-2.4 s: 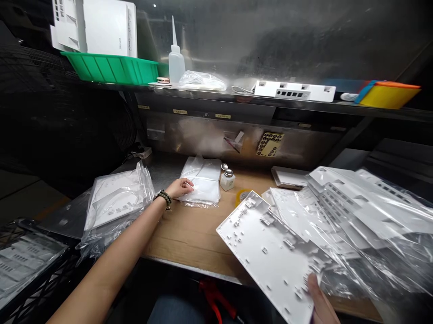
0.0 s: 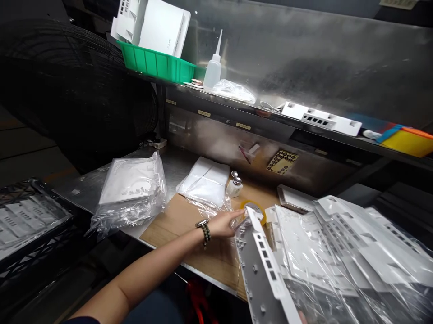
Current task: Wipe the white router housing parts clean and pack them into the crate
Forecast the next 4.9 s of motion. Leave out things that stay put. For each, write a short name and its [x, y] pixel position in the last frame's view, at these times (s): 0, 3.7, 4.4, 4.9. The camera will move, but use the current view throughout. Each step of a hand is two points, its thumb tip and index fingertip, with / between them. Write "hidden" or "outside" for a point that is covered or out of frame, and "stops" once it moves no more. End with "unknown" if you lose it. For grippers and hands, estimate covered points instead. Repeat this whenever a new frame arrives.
white router housing panel: hidden hidden [235, 228] [207, 233]
clear plastic bag: [245, 245] [306, 260] stops

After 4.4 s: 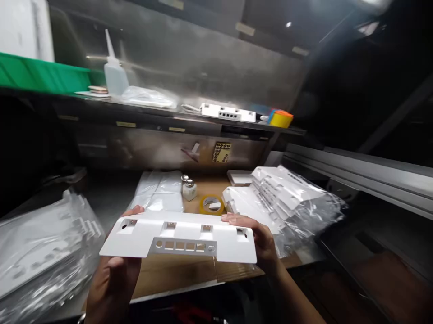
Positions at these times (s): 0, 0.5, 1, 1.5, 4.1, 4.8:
white router housing panel: [181, 236] [158, 255] [179, 254] [148, 268] hidden hidden
small white wiping cloth: [214, 206] [214, 206] [214, 206] [212, 207] [203, 238] [191, 255]
right hand: [239, 237]/[233, 225] [210, 249]/[206, 234] [217, 250]/[216, 235] [209, 214]/[205, 206] [192, 237]/[190, 232] [182, 254]/[178, 248]

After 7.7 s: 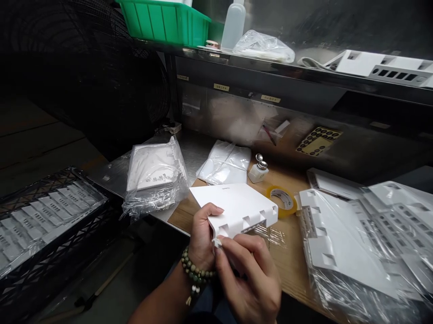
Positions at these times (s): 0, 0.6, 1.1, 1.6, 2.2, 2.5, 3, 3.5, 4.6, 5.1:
white router housing panel: [235, 209] [239, 214] [229, 204] [225, 216] [237, 230] [245, 228] [260, 225] [242, 211] [226, 206] [223, 206]
small white wiping cloth: [220, 245] [214, 261] [331, 289] [299, 258] [306, 242] [309, 242] [326, 246] [308, 236] [306, 242] [286, 238]
left hand: [223, 209]/[233, 193] [221, 201]/[232, 194] [169, 183]/[202, 184] [160, 196]/[194, 197] [209, 218]/[208, 211] [222, 235]/[227, 231] [209, 222]/[223, 201] [216, 205]/[229, 193] [198, 210]/[208, 182] [190, 211]/[196, 177]
right hand: [224, 246]/[221, 238] [228, 258]/[224, 255] [331, 281]/[325, 277] [303, 247]/[293, 244] [307, 243]/[304, 238] [320, 236]/[307, 239] [338, 243]/[318, 247] [299, 238]/[304, 231] [302, 244]/[303, 241] [288, 247]/[286, 240]

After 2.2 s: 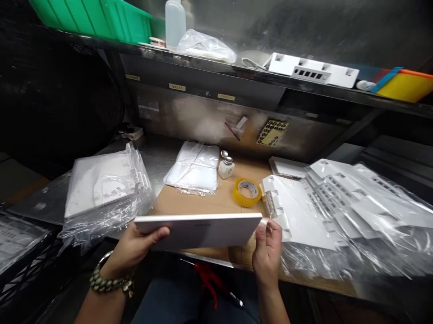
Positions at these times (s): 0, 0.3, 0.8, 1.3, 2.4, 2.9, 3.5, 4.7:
white router housing panel: [202, 230] [209, 227] [220, 220] [205, 210] [191, 208] [188, 209] [186, 244] [210, 239]
small white wiping cloth: [265, 224] [267, 224] [278, 224] [263, 219] [260, 225] [247, 226] [253, 201] [222, 201]
left hand: [170, 226]/[170, 219] [183, 240]/[189, 234] [156, 232]/[179, 205] [175, 211]/[193, 195] [156, 220]/[171, 188] [146, 224]/[156, 185] [133, 261]/[149, 212] [211, 264]/[209, 197]
right hand: [264, 225]/[264, 221] [273, 216]/[266, 221] [286, 219]/[273, 226] [256, 223]/[261, 216] [258, 228]/[259, 225] [249, 234]/[246, 228] [258, 205]/[256, 200] [224, 208]/[222, 202]

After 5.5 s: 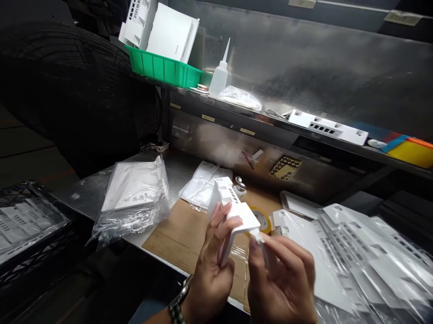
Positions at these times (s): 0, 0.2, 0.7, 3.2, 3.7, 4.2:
white router housing panel: [231, 216] [226, 210] [225, 211] outside [138, 311] [242, 282]
small white wiping cloth: [258, 239] [265, 238] [262, 227] [256, 220] stops
red air blow gun: hidden hidden hidden outside [193, 314] hidden
left hand: [228, 256]/[239, 223] [226, 253]/[241, 229] [221, 252]/[234, 221] outside/[41, 322] unknown
right hand: [256, 240]/[265, 239] [258, 238]/[265, 238] [263, 228]/[269, 225] outside outside/[193, 304] [297, 306]/[277, 293]

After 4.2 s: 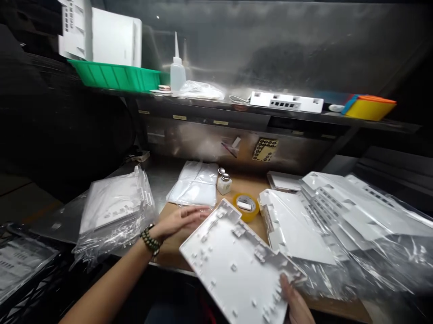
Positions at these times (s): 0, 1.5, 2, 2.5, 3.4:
white router housing panel: [237, 265] hidden hidden [222, 276] [238, 224]
left hand: [198, 218]/[202, 213] [193, 200]/[193, 193] [196, 202]/[194, 197] [203, 202]/[197, 197] [206, 197]/[207, 194]

